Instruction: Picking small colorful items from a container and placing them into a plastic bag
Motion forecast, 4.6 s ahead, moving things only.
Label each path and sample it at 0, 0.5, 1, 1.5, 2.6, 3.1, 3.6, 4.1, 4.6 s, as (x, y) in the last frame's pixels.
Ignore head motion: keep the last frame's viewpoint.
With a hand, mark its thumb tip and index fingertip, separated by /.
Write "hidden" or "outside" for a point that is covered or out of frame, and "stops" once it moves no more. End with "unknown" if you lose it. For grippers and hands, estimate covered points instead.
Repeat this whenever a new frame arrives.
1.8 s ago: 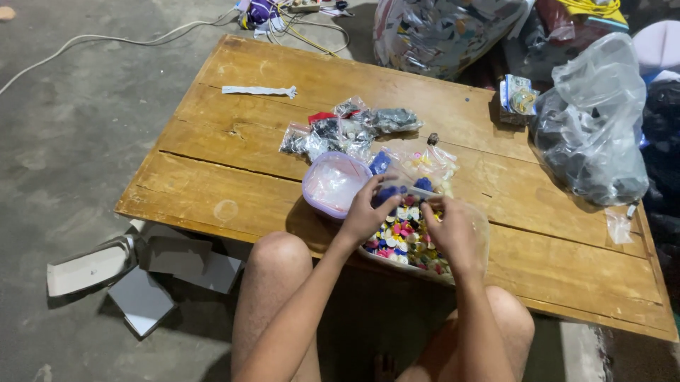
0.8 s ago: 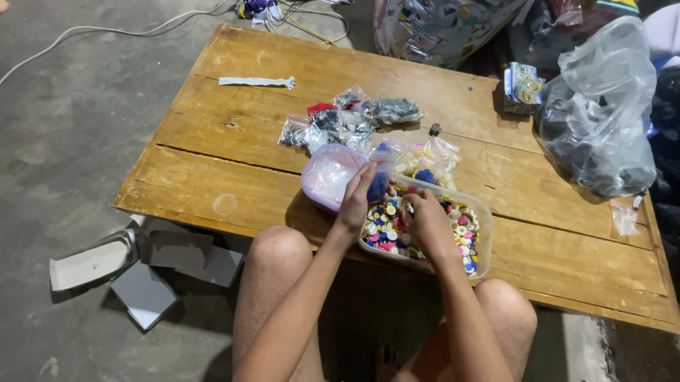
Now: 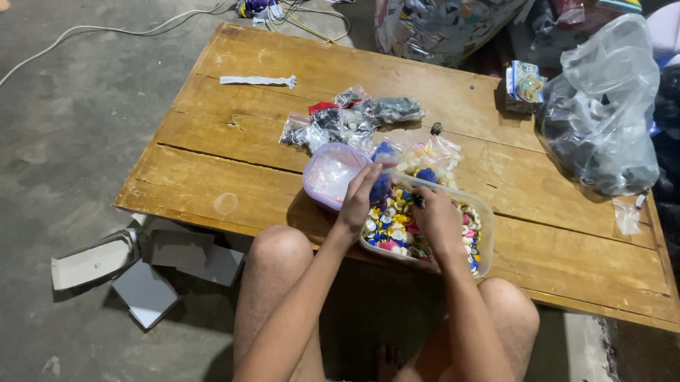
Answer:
small clear zip bag of blue buttons: (381, 181) (383, 183) (384, 184) (393, 187) (406, 192) (390, 191) (388, 191) (389, 192) (396, 194)
left hand: (380, 164)/(392, 166) (382, 165)/(394, 169) (385, 166)/(396, 169) (388, 168)/(402, 177) (406, 180)/(410, 174) (397, 173)/(400, 169) (395, 172)/(385, 163) (392, 172)/(399, 169) (394, 171)/(413, 177)
right hand: (413, 209)/(413, 195) (422, 202)/(421, 199) (409, 206)/(411, 201) (422, 186)/(425, 184) (452, 173)/(429, 170) (422, 214)/(423, 210) (403, 214)/(405, 207) (418, 195)/(418, 185) (425, 188)/(426, 178)

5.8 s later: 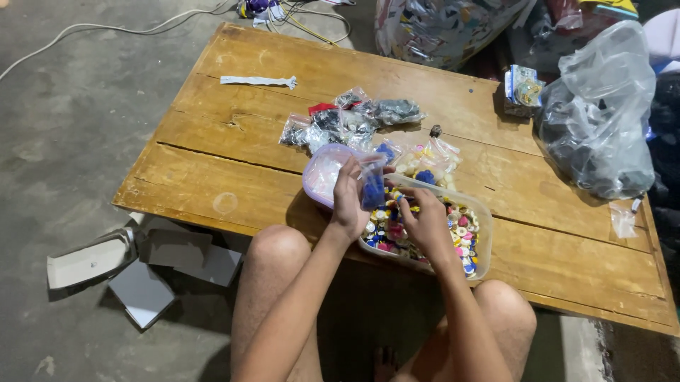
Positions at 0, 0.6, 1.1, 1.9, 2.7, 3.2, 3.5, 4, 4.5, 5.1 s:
small clear zip bag of blue buttons: (372, 184) (367, 182) (369, 179) (368, 179) (403, 197) (399, 202) (408, 198) (387, 177) (390, 174) (383, 175)
left hand: (350, 155)/(378, 157) (339, 156)/(371, 151) (356, 157)/(377, 151) (353, 156)/(376, 152) (409, 188)/(412, 181) (406, 182)/(418, 179) (411, 210)/(411, 193) (401, 176)/(397, 175) (415, 184)/(405, 183) (402, 181)/(397, 166)
right hand: (403, 199)/(399, 190) (388, 214)/(383, 204) (384, 216)/(385, 212) (373, 207)/(376, 203) (435, 179)/(433, 178) (409, 191)/(418, 194) (422, 185)/(418, 185) (400, 215)/(403, 207) (394, 219)/(400, 216) (396, 202)/(396, 200)

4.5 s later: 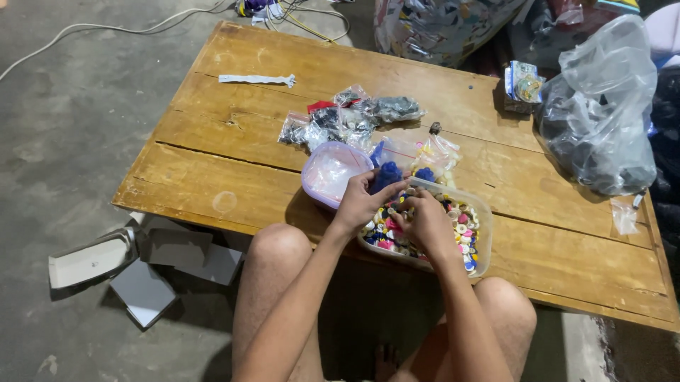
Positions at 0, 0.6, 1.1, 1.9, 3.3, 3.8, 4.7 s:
small clear zip bag of blue buttons: (388, 171) (381, 173) (380, 174) (387, 179) (404, 201) (403, 191) (385, 190)
left hand: (413, 181)/(403, 180) (400, 178)/(395, 163) (395, 172)/(394, 160) (385, 163)/(398, 163) (417, 192)/(422, 182) (417, 200)/(416, 178) (392, 169)/(405, 177)
right hand: (393, 217)/(398, 214) (394, 199)/(394, 198) (417, 194)/(417, 188) (412, 195)/(409, 187) (419, 190)/(415, 191) (425, 185)/(421, 186) (424, 206)/(426, 196)

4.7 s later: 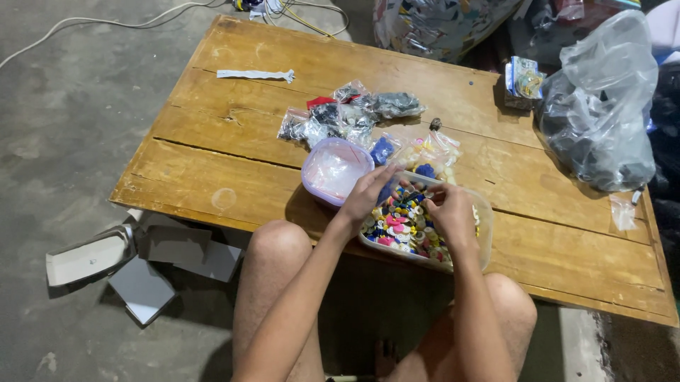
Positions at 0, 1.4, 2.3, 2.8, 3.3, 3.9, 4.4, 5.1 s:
small clear zip bag of blue buttons: (387, 187) (389, 189) (389, 186) (399, 194) (400, 192) (395, 188) (388, 193) (384, 186)
left hand: (393, 165)/(406, 173) (402, 170)/(408, 173) (395, 165)/(407, 174) (409, 177)/(418, 178) (408, 175)/(417, 174) (408, 170)/(414, 163) (399, 170)/(395, 162) (384, 159)/(400, 160)
right hand: (424, 203)/(427, 192) (413, 205)/(412, 199) (410, 202)/(409, 195) (414, 182)/(413, 174) (425, 177)/(410, 174) (443, 173)/(435, 152) (409, 196)/(401, 194) (410, 198)/(409, 209)

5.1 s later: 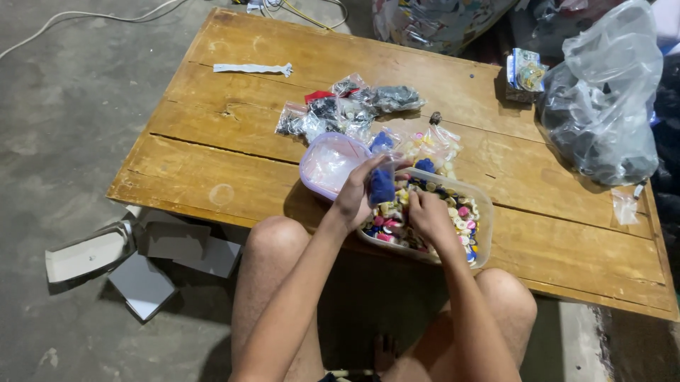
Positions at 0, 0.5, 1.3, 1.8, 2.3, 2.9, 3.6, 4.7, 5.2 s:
right hand: (409, 192)/(408, 204) (413, 194)/(405, 186) (410, 197)/(410, 186) (402, 202)/(398, 188) (403, 197)/(403, 191) (400, 197)/(399, 192) (398, 199)/(399, 188) (394, 200)/(393, 192) (400, 193)/(397, 188)

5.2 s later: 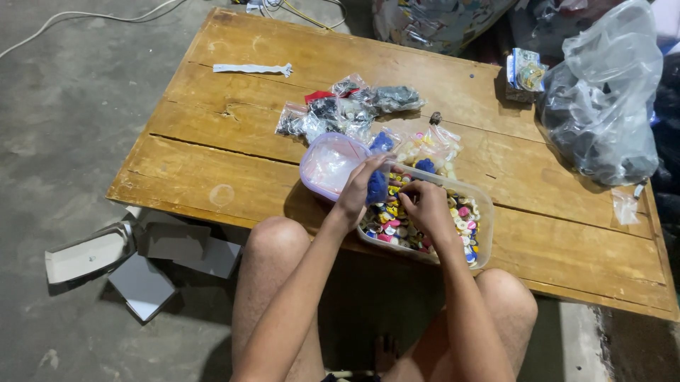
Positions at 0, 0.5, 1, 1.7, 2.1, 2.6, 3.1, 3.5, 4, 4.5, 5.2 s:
small clear zip bag of blue buttons: (377, 183) (379, 182) (401, 188) (400, 189) (383, 178) (387, 180) (382, 183) (384, 179) (382, 177) (381, 177) (404, 185)
left hand: (384, 155)/(395, 155) (379, 151)/(398, 156) (414, 180)/(419, 171) (413, 173)/(422, 174) (379, 147)/(404, 155) (396, 163)/(396, 152) (386, 159)/(385, 155) (368, 146)/(396, 145) (382, 152)/(396, 144) (377, 150)/(393, 139) (412, 178)/(409, 168)
right hand: (401, 193)/(398, 189) (401, 194)/(399, 191) (421, 174)/(418, 170) (425, 174)/(414, 170) (403, 194)/(416, 191) (414, 200)/(404, 179) (392, 216)/(394, 186) (418, 199)/(413, 186) (394, 200)/(393, 192) (390, 205)/(387, 199) (430, 170)/(434, 162)

